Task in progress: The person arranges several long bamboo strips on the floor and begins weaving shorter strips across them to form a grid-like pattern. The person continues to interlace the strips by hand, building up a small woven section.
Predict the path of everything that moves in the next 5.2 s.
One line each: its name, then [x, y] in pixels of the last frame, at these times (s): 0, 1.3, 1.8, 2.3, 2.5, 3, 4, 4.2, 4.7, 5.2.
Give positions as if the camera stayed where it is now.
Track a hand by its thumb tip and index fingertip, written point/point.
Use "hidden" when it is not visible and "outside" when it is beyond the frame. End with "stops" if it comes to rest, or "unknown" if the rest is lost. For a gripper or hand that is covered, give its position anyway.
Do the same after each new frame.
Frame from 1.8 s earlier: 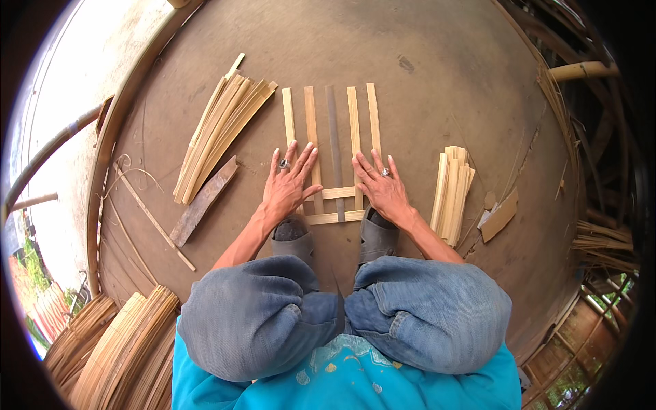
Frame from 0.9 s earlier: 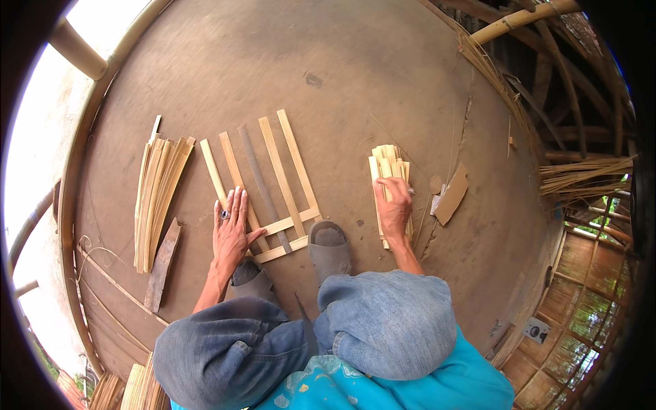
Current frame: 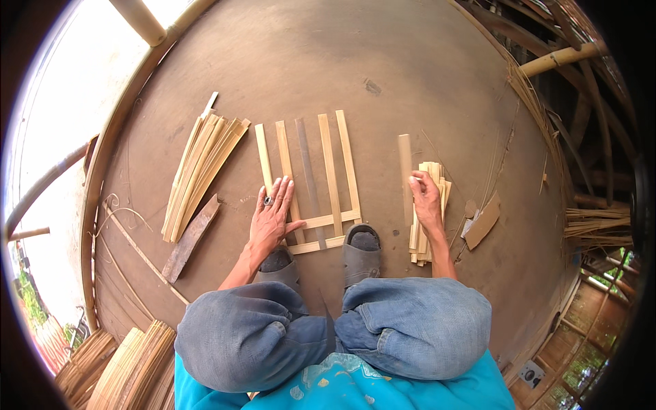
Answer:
short flat bamboo strip: [407, 180] [319, 124] [316, 114] [299, 127] [303, 117] [305, 121] [306, 128] stops
right hand: [411, 179]/[409, 175] [326, 131]/[315, 116] [315, 119]/[315, 104] [298, 129]/[296, 124] [300, 119]/[300, 113] [306, 117]/[297, 115] [294, 131]/[290, 118] [294, 132]/[290, 119] [293, 132]/[285, 118] [290, 133]/[281, 120]

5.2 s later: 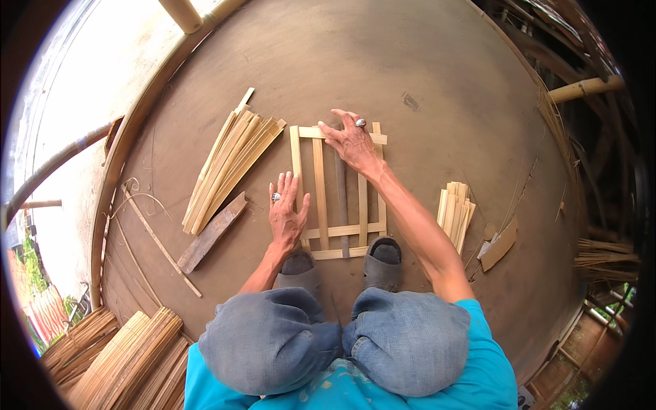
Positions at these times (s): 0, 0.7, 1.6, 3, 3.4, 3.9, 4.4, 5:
short flat bamboo strip: [342, 135] [340, 137] [338, 130] [335, 131] [336, 131] [343, 133] [335, 140] [337, 178]
left hand: [305, 195]/[295, 173] [362, 144]/[362, 127] [360, 130]/[356, 120] [356, 128]/[354, 117] [359, 132]/[360, 120] [315, 127]/[313, 114] [306, 151]/[308, 137] [307, 190]/[311, 177]
right hand: [327, 139]/[320, 124] [372, 154]/[383, 143] [371, 151]/[383, 125] [369, 153]/[381, 120] [372, 153]/[382, 122] [375, 146]/[384, 124] [369, 150]/[361, 133] [368, 181]/[364, 170]

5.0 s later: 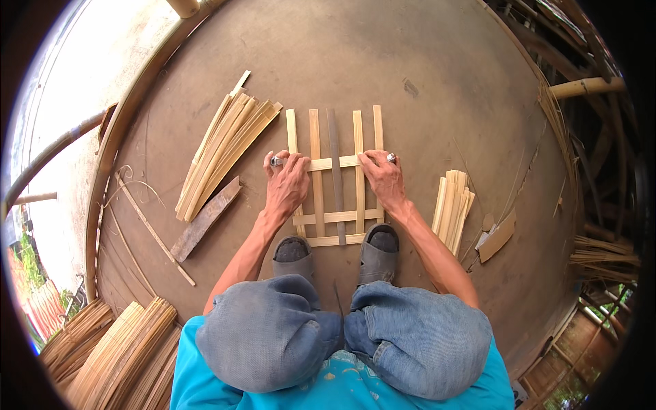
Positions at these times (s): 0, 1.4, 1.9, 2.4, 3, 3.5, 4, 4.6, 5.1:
short flat bamboo strip: [334, 163] [337, 189] stops
left hand: [302, 176]/[307, 162] [308, 195]/[309, 187] [330, 206]/[322, 169] [327, 203]/[327, 175] [320, 243]/[310, 210] [321, 248]/[313, 211] [322, 248]/[311, 212] [311, 226]/[298, 200] [292, 194]/[289, 189]
right hand: [365, 167]/[361, 156] [359, 195]/[363, 184] [329, 178]/[344, 178] [333, 174]/[345, 178] [349, 246]/[351, 213] [346, 248]/[345, 212] [346, 249]/[345, 212] [350, 225]/[358, 199] [359, 196]/[364, 178]

